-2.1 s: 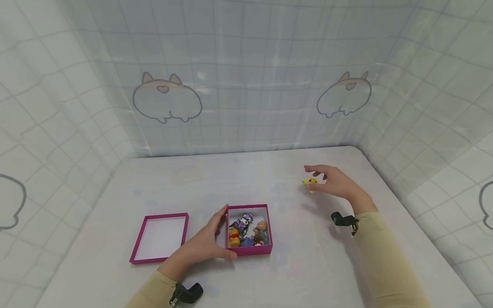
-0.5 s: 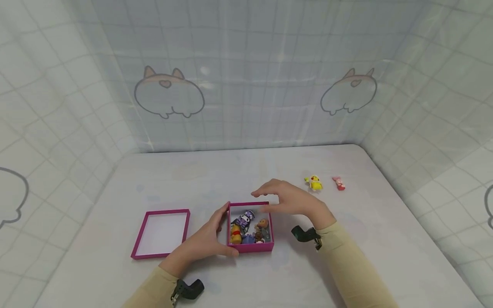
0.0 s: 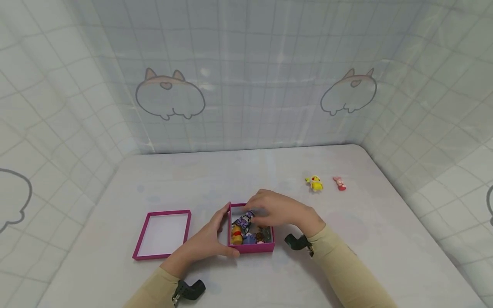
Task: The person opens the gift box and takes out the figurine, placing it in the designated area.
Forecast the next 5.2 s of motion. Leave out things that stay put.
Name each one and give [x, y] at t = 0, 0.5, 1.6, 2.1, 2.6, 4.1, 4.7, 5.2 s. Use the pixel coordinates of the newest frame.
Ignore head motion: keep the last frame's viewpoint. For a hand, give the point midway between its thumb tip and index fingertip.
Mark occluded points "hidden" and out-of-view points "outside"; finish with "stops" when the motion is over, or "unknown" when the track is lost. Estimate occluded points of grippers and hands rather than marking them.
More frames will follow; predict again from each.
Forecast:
black and purple Kuromi figurine: [246, 220] [245, 222] [244, 222] [245, 221] [244, 216] [271, 185] [278, 200] [279, 201]
right hand: [240, 218] [237, 224] [237, 225] [238, 225] [235, 220] [262, 188] [272, 201] [272, 197]

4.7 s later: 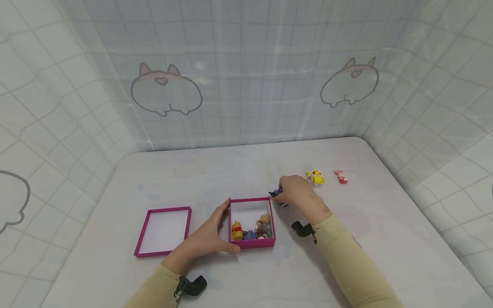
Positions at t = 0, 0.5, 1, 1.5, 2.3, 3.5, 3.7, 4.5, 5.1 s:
black and purple Kuromi figurine: [277, 195] [279, 196] [280, 197] [281, 197] [285, 182] [284, 180] stops
right hand: [272, 197] [272, 193] [275, 196] [272, 201] [276, 183] [275, 182] unknown

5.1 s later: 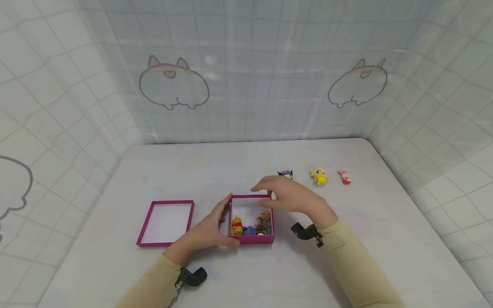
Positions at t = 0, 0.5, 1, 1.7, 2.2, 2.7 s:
blue Eeyore figurine: [250, 231] [250, 231] [247, 229] [248, 228] [249, 226] [248, 219]
right hand: [248, 202] [242, 227] [241, 234] [242, 232] [241, 233] [239, 223]

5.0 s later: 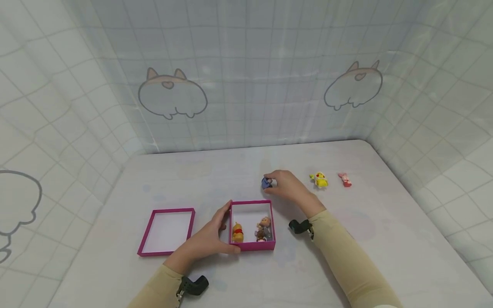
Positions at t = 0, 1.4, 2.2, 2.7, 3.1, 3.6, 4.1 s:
right hand: [258, 185] [260, 187] [261, 182] [261, 177] [250, 202] [233, 224] [230, 237]

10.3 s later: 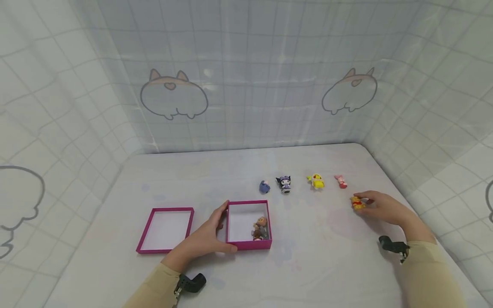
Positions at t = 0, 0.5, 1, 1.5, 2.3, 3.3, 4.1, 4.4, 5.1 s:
right hand: [350, 206] [353, 206] [352, 206] [354, 200] [288, 193] [248, 215] [248, 224] [249, 225] [252, 227]

